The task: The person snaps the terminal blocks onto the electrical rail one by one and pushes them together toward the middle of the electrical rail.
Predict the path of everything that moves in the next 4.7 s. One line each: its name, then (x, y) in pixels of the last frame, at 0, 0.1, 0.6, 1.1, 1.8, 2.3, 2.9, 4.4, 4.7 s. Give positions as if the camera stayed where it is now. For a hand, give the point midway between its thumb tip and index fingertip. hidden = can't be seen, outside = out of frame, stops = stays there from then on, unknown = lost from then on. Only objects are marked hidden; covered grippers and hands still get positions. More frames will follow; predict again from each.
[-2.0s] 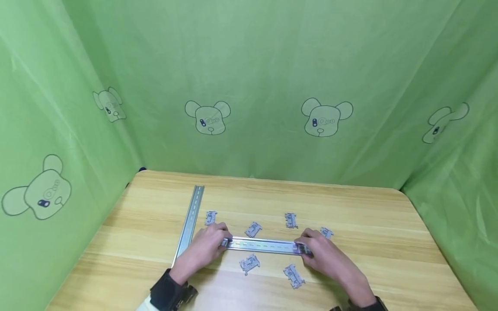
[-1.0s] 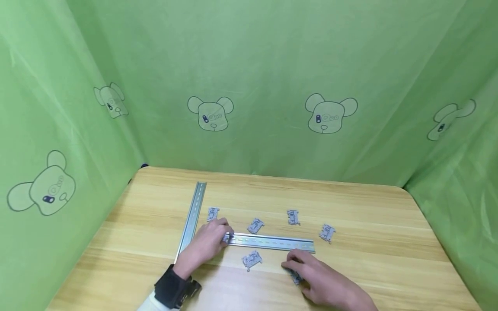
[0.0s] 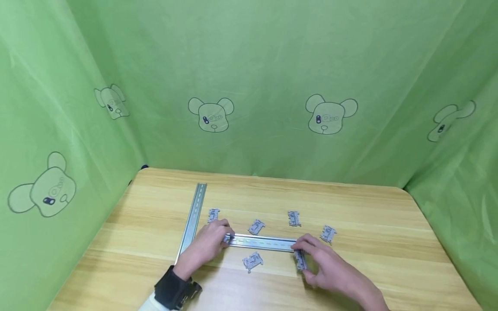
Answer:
gray terminal block: (300, 260) (304, 255) (319, 247) (316, 247) (301, 245) (279, 243) (261, 240) (253, 239) (252, 241)
right hand: (309, 258) (313, 253) (330, 244) (327, 245) (312, 243) (290, 240) (272, 238) (263, 236) (272, 233)

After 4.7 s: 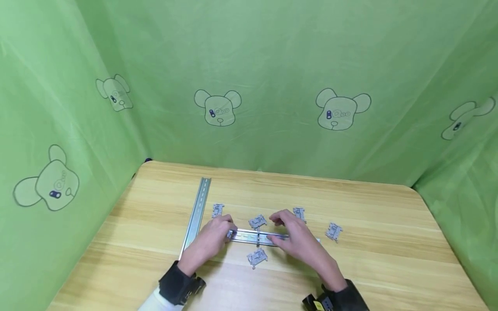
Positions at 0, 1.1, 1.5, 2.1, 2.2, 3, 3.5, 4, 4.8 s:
gray terminal block: (258, 257) (254, 259) (260, 263) (283, 245) (290, 241) (326, 244) (323, 245) (317, 245) (288, 241)
right hand: (278, 231) (266, 255) (270, 261) (291, 243) (298, 240) (336, 242) (334, 246) (328, 244) (299, 241)

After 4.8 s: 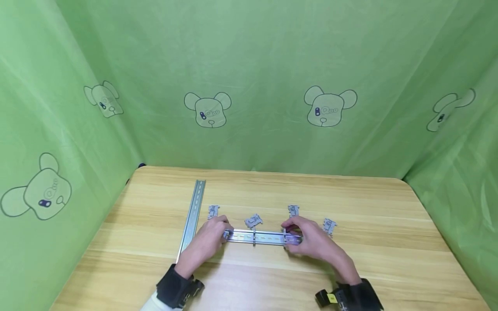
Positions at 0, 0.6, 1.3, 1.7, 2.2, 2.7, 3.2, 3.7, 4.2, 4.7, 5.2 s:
gray terminal block: (285, 238) (268, 237) (259, 237) stops
gray terminal block: (329, 226) (329, 226) (329, 226) (329, 226) (329, 226) (328, 226) (327, 228) (324, 229) (319, 240) stops
right hand: (295, 236) (279, 234) (271, 234) (271, 233) (314, 213) (334, 223) (334, 226) (331, 229) (331, 240) stops

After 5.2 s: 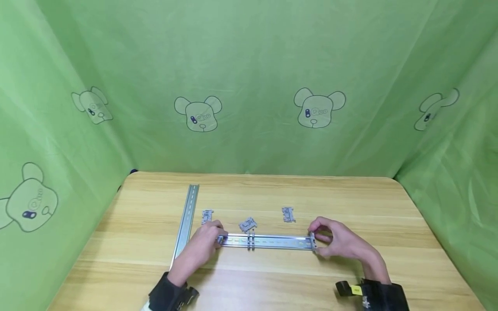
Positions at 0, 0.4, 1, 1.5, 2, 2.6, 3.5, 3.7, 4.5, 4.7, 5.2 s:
gray terminal block: (313, 242) (301, 243) (286, 242) (272, 242) (262, 241) (254, 240) (254, 238) (254, 238) stops
right hand: (325, 242) (314, 242) (297, 241) (284, 239) (273, 238) (265, 237) (259, 237) (259, 237) (264, 238) stops

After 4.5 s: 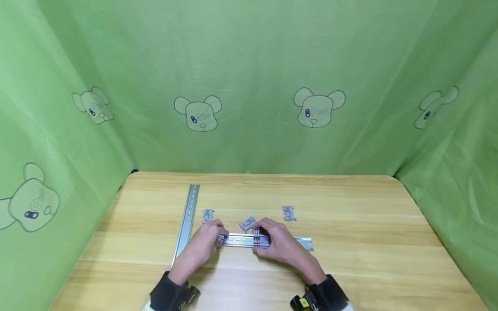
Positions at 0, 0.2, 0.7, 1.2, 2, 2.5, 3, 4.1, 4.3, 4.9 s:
left hand: (237, 239) (236, 239) (235, 239) (236, 240) (237, 232) (236, 226) (188, 221) (197, 247) (195, 249) (190, 249)
right hand: (264, 237) (264, 237) (263, 238) (299, 244) (301, 235) (299, 226) (250, 192) (204, 198) (206, 199) (209, 201)

